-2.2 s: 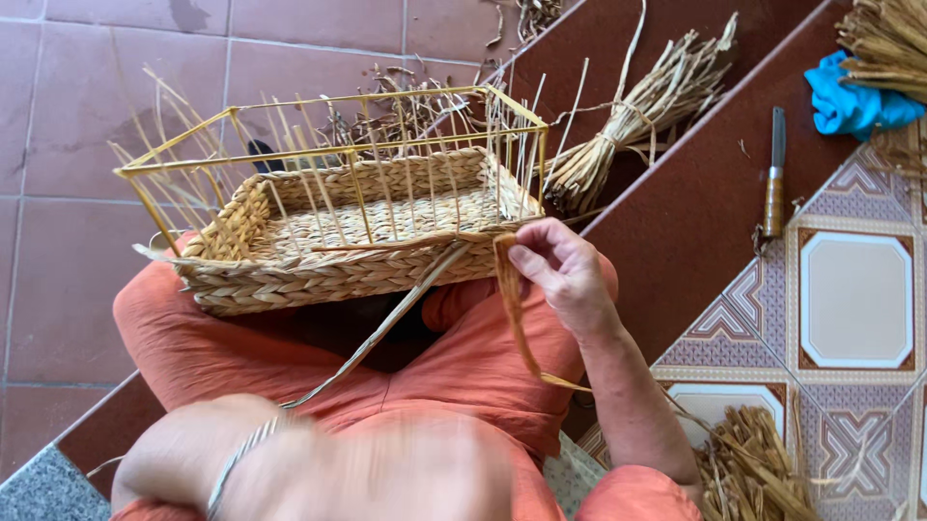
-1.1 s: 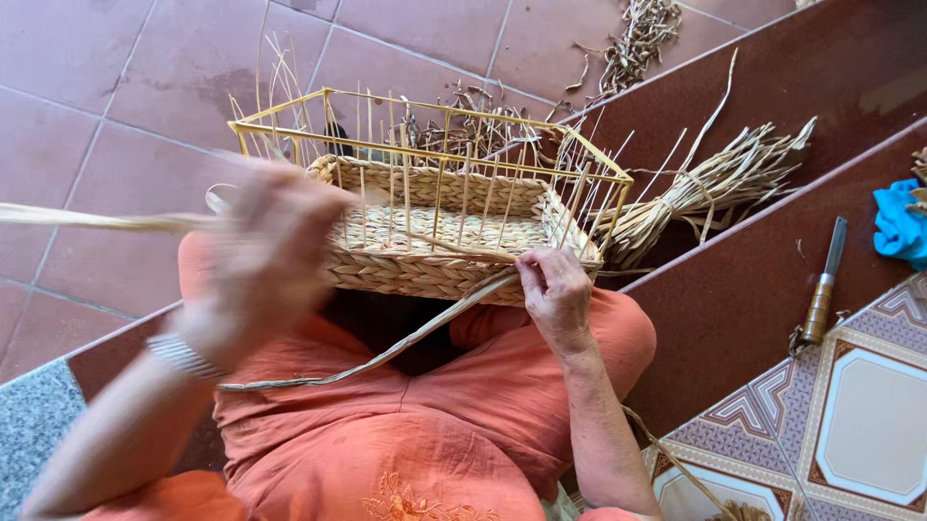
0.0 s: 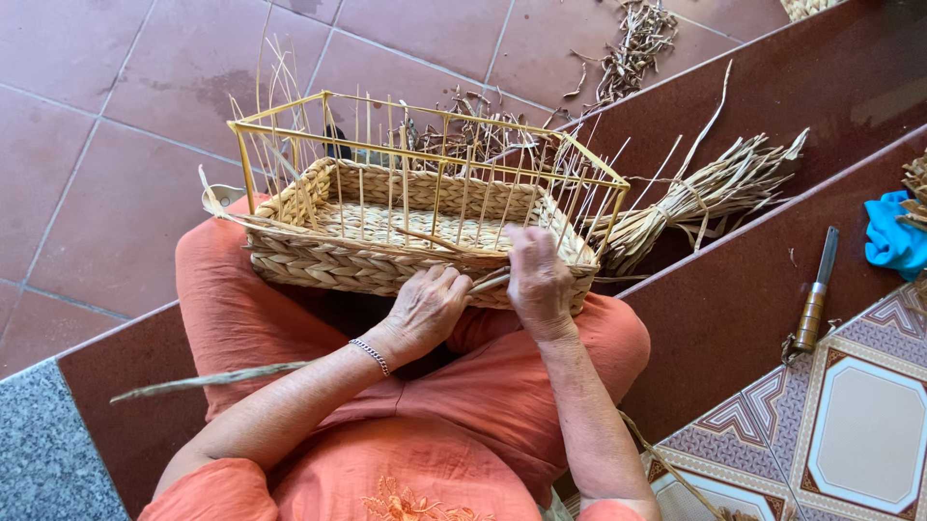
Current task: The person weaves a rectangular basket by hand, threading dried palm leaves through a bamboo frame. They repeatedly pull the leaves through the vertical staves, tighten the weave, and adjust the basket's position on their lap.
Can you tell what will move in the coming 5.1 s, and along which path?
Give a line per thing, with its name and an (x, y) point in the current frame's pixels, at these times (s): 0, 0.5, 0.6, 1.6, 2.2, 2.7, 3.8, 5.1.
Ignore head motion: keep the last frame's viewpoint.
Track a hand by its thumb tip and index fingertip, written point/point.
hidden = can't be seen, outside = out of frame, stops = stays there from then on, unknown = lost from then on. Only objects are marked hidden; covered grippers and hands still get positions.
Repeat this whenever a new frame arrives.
long tan dried leaf strip: (246, 223) (242, 219) (240, 219) (250, 328) (253, 335) (303, 197) (295, 301) (299, 261)
pale grey-green dried leaf strip: (275, 369) (315, 133) (299, 115) (280, 275) (297, 259) (272, 267) (392, 340) (317, 182)
left hand: (466, 303)/(463, 291) (478, 272)/(492, 257) (480, 272)/(495, 254) (457, 270)/(465, 246) (466, 301)/(450, 279) (449, 249)/(460, 230) (439, 266)/(447, 243) (445, 274)/(460, 257)
right hand: (513, 246)/(514, 229) (507, 259)/(505, 253) (513, 259)/(509, 253) (496, 256)/(499, 256) (493, 241)/(491, 234) (493, 257)/(491, 245) (487, 254)/(488, 254) (481, 250)/(480, 247)

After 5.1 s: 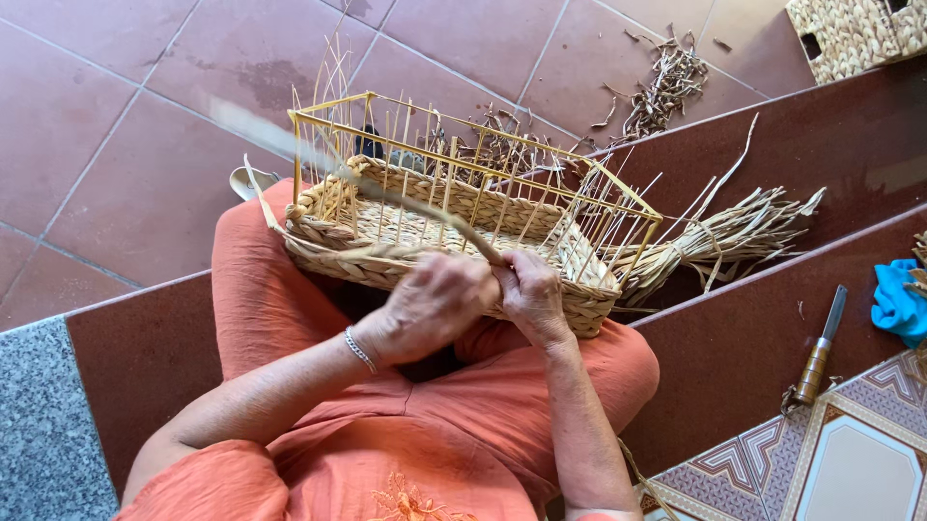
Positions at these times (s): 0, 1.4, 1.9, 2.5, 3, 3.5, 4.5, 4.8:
long tan dried leaf strip: (319, 250) (283, 308) (322, 347) (259, 251) (373, 139) (512, 101) (511, 178) (521, 166)
pale grey-green dried leaf strip: (355, 177) (304, 259) (210, 213) (278, 231) (339, 276) stops
left hand: (460, 282)/(478, 268) (435, 278)/(434, 270) (345, 249)/(332, 231) (428, 274)/(434, 260) (462, 249)/(467, 225) (481, 221)/(487, 195) (455, 239)/(461, 242) (430, 238)/(434, 243)
right hand: (496, 263)/(495, 260) (489, 252)/(495, 255) (489, 253)/(500, 239) (479, 281)/(474, 256) (489, 248)/(497, 239) (491, 239)/(504, 227) (468, 247)/(478, 241) (465, 240)/(475, 230)

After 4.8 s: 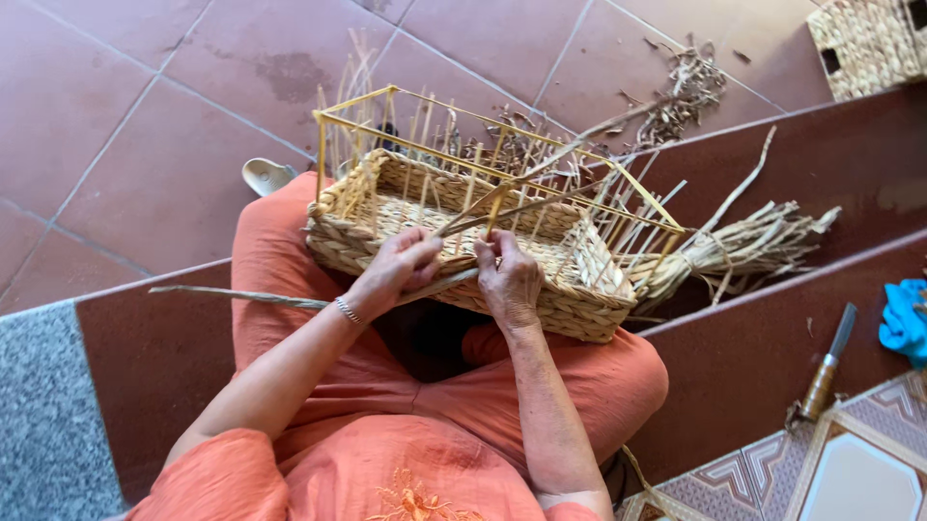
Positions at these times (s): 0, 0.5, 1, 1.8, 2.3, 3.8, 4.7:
rectangular woven basket with frame: (485, 221) (480, 218) (524, 222) (550, 212) (554, 191) (516, 209) (561, 206)
black scissors: hidden hidden hidden hidden hidden (607, 480) (460, 262)
long tan dried leaf strip: (536, 171) (292, 209) (258, 209) (284, 251) (416, 206) (409, 262) (391, 281)
left hand: (442, 238)/(445, 244) (353, 210)/(347, 212) (281, 193)/(302, 196) (250, 231)/(152, 196) (388, 249)/(378, 195) (329, 239)/(324, 221) (401, 234)/(395, 232)
right hand: (477, 242)/(486, 232) (624, 288)/(646, 289) (661, 261)/(674, 266) (688, 255)/(690, 259) (697, 218)/(694, 247) (596, 465)/(612, 457) (470, 284)/(460, 236)

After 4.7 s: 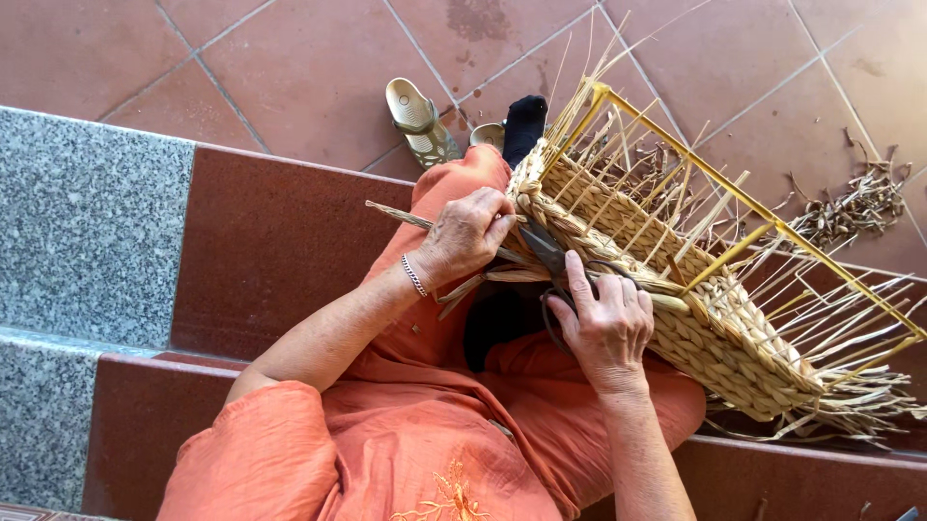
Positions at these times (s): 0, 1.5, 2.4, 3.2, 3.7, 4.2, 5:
rectangular woven basket with frame: (688, 275) (686, 267) (691, 265) (666, 268) (656, 269) (652, 263) (640, 258)
left hand: (511, 220)/(505, 216) (511, 203)/(507, 199) (506, 200)/(501, 205) (560, 111)/(583, 71) (588, 132)/(609, 62) (582, 198)/(568, 155) (620, 217)/(632, 207)
right hand: (550, 299)/(570, 253) (549, 295)/(568, 252) (542, 256)/(536, 284) (667, 442)/(697, 453) unknown

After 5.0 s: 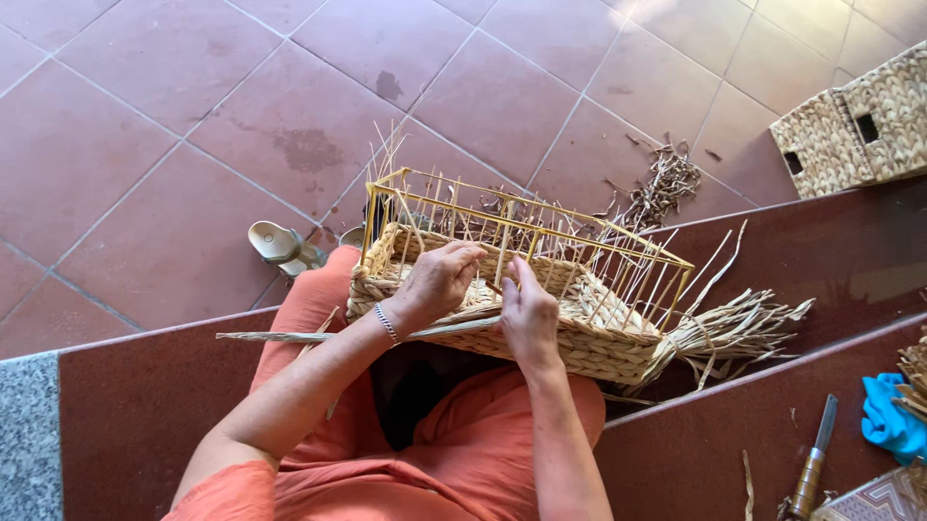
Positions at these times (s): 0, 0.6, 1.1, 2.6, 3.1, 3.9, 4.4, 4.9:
long tan dried leaf strip: hidden hidden (418, 329) (349, 228) (325, 302) (317, 292) (310, 294) (445, 174)
pale grey-green dried leaf strip: (326, 337) (326, 337) (326, 337) (356, 347) (449, 342) (451, 335) (448, 291) (351, 307)
left hand: (479, 261)/(486, 250) (502, 297)/(506, 290) (440, 290)/(422, 297) (480, 284)/(484, 293) (432, 313)/(436, 286) (434, 358)/(428, 320) (409, 286)/(426, 268) (473, 288)/(466, 280)
right hand: (502, 278)/(511, 255) (510, 297)/(509, 288) (535, 309)/(534, 297) (508, 302)/(501, 292) (496, 308)/(491, 302) (484, 300)/(506, 279) (485, 318)/(481, 300) (497, 303)/(494, 293)

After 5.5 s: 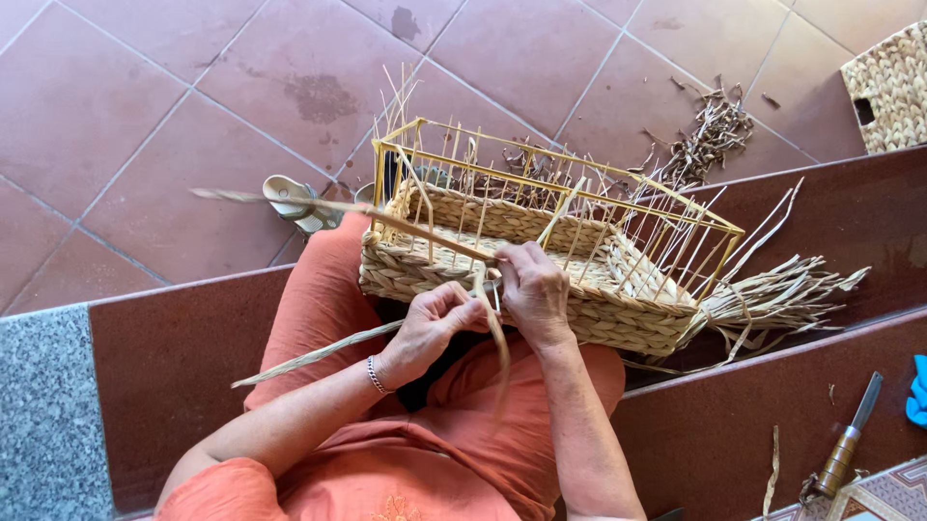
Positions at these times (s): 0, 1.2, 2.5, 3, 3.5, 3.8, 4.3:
rectangular woven basket with frame: (543, 246) (514, 241) (474, 214) (541, 252) (541, 252) (546, 245) (545, 240)
long tan dried leaf strip: (355, 210) hidden hidden (388, 265) (388, 265) (388, 265) (370, 274)
pale grey-green dried leaf strip: (333, 347) (385, 317) stops
long golden dried leaf strip: hidden hidden outside (590, 488) (216, 307) (124, 305) (288, 252)
left hand: (478, 298)/(480, 305) (354, 247)/(341, 245) (301, 224)/(301, 207) (430, 321)/(447, 324) outside/(18, 134) (280, 207)/(288, 195) (498, 278)/(492, 269)
right hand: (502, 259)/(500, 254) (494, 270)/(511, 244) outside (445, 366)/(454, 354) (488, 327)/(490, 313) (515, 270)/(525, 247) (516, 284)/(521, 284)

